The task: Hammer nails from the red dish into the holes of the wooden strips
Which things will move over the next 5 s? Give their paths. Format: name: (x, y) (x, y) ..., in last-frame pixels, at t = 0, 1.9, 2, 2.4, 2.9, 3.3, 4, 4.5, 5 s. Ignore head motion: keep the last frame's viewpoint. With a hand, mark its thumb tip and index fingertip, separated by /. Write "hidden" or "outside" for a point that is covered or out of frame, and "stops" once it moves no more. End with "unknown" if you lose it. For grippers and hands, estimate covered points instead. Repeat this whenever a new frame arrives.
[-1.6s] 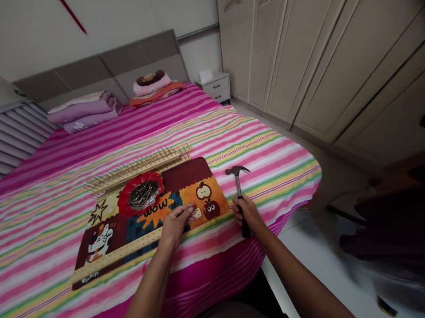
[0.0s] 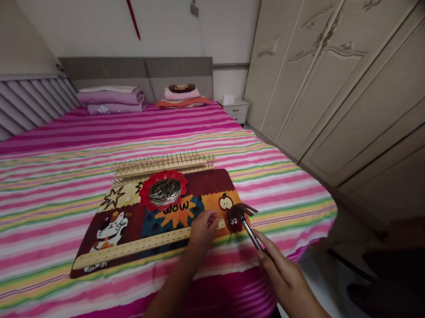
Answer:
claw hammer with black grip: (257, 246) (271, 260) (270, 260) (268, 259) (258, 249) (243, 246) (266, 241) stops
small metal nail: hidden (208, 220) (213, 220) (217, 220) (218, 221) (216, 222) hidden hidden hidden
left hand: (214, 217)/(216, 214) (211, 217)/(204, 216) (214, 218)/(209, 218) (218, 219)/(215, 221) (215, 221)/(216, 223) (214, 221)/(216, 224) (167, 201)/(167, 203) (166, 202)/(168, 204) (164, 205)/(167, 207)
right hand: (260, 253)/(251, 229) (269, 260)/(262, 239) unknown

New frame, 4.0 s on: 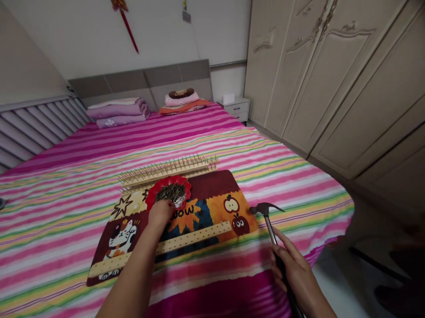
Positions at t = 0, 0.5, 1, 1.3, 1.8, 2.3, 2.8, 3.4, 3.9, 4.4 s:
claw hammer with black grip: (274, 244) (277, 245) (275, 245) (276, 245) (276, 247) (278, 248) (280, 257) (278, 256) (245, 249) (262, 244)
small metal nail: hidden hidden hidden hidden hidden (175, 200) (213, 223) (216, 224) (219, 224) hidden
left hand: (172, 207)/(173, 208) (172, 207)/(174, 209) (170, 210)/(173, 212) (170, 209)/(172, 212) (171, 208)/(173, 210) (178, 204)/(176, 201) (216, 222)/(212, 222) (215, 223)/(216, 225) (216, 225)/(217, 229) (212, 226)/(214, 223)
right hand: (272, 242)/(272, 225) (275, 244)/(275, 228) (273, 245)/(273, 227) (274, 245)/(274, 229) (272, 246)/(273, 230) (275, 248)/(274, 231) (276, 249)/(274, 231) (273, 249)/(272, 231) (248, 255)/(235, 228) (261, 248)/(255, 224)

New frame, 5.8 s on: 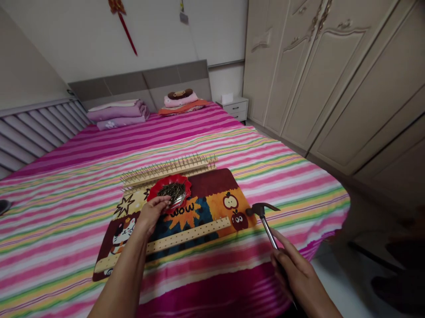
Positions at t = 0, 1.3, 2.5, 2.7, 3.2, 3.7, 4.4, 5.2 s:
claw hammer with black grip: (274, 246) (266, 251) (264, 251) (266, 252) (264, 253) (259, 255) (229, 246) (265, 252)
small metal nail: (169, 201) (213, 222) hidden hidden hidden hidden hidden hidden
small metal nail: hidden hidden hidden (183, 209) (200, 223) (205, 224) (205, 226) hidden
left hand: (172, 201)/(170, 198) (212, 222)/(212, 222) (184, 221)/(184, 224) (186, 212)/(184, 212) (203, 223)/(200, 222) (206, 222)/(204, 223) (205, 226)/(205, 229) (172, 207)/(175, 207)
right hand: (273, 246)/(269, 229) (264, 250)/(258, 230) (264, 253)/(255, 231) (263, 254)/(256, 231) (262, 257)/(253, 232) (260, 258)/(249, 233) (231, 250)/(215, 225) (266, 253)/(256, 231)

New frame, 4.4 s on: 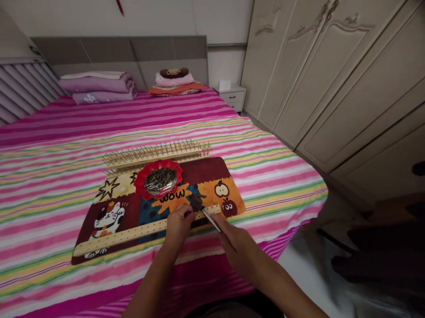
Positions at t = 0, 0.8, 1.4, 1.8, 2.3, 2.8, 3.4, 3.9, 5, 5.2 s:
claw hammer with black grip: (220, 231) (252, 237) (252, 238) (250, 238) (246, 240) (233, 238) (222, 232) (247, 237) (240, 243) (239, 244)
small metal nail: hidden hidden hidden (172, 203) (189, 210) (190, 213) (191, 212) hidden hidden hidden
left hand: (195, 212)/(195, 215) (161, 192)/(164, 193) (160, 185)/(157, 185) (174, 205)/(171, 203) (189, 210)/(188, 212) (189, 213)/(191, 215) (190, 213)/(192, 216) (161, 191)/(163, 192) (184, 211)/(181, 211) (183, 212)/(182, 212)
right hand: (221, 235)/(207, 211) (254, 237)/(245, 217) (252, 238)/(243, 219) (250, 239)/(242, 220) (246, 242)/(238, 220) (234, 240)/(224, 218) (224, 237)/(214, 213) (247, 238)/(240, 218) (239, 246)/(232, 224) (239, 246)/(231, 224)

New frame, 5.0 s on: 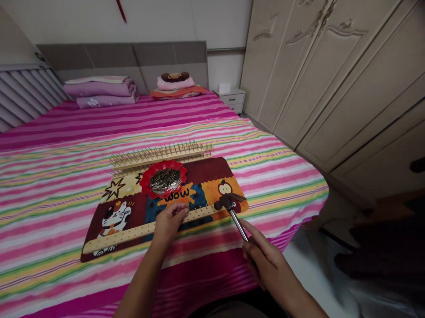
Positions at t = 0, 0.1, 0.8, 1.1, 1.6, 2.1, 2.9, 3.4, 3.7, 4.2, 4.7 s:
claw hammer with black grip: (245, 238) (245, 238) (216, 230) (216, 233) (241, 233) (242, 235) (241, 239) (239, 240) (240, 240) (237, 241) (214, 235)
small metal nail: hidden hidden hidden hidden hidden hidden (173, 214) (179, 210) (179, 211) (183, 211) (183, 214)
left hand: (190, 209)/(187, 209) (189, 209)/(187, 210) (188, 213)/(190, 215) (189, 214)/(190, 216) (166, 189)/(168, 188) (164, 188)/(166, 190) (171, 217)/(174, 212) (179, 211)/(178, 212) (181, 209)/(180, 209) (185, 211)/(183, 211) (184, 214)/(184, 216)
right hand: (245, 240)/(237, 220) (244, 240)/(236, 220) (217, 233)/(206, 212) (217, 235)/(205, 213) (242, 235)/(236, 216) (241, 236)/(235, 217) (242, 241)/(233, 220) (240, 242)/(231, 219) (240, 243)/(232, 220) (238, 244)/(229, 222) (214, 237)/(202, 217)

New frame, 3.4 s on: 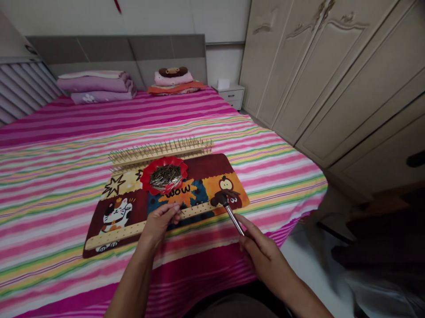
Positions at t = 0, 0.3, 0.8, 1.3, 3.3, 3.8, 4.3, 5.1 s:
claw hammer with black grip: (241, 233) (242, 234) (239, 235) (217, 229) (271, 230) hidden hidden (269, 233)
left hand: (181, 206)/(180, 207) (183, 205)/(181, 205) (186, 207)/(184, 207) (186, 210)/(186, 211) (166, 179)/(168, 179) (173, 181)/(173, 182) (168, 185)/(169, 187) (182, 194)/(178, 192)
right hand: (242, 236)/(233, 214) (242, 237)/(234, 214) (240, 237)/(230, 216) (217, 231)/(204, 211) (272, 227)/(271, 213) unknown

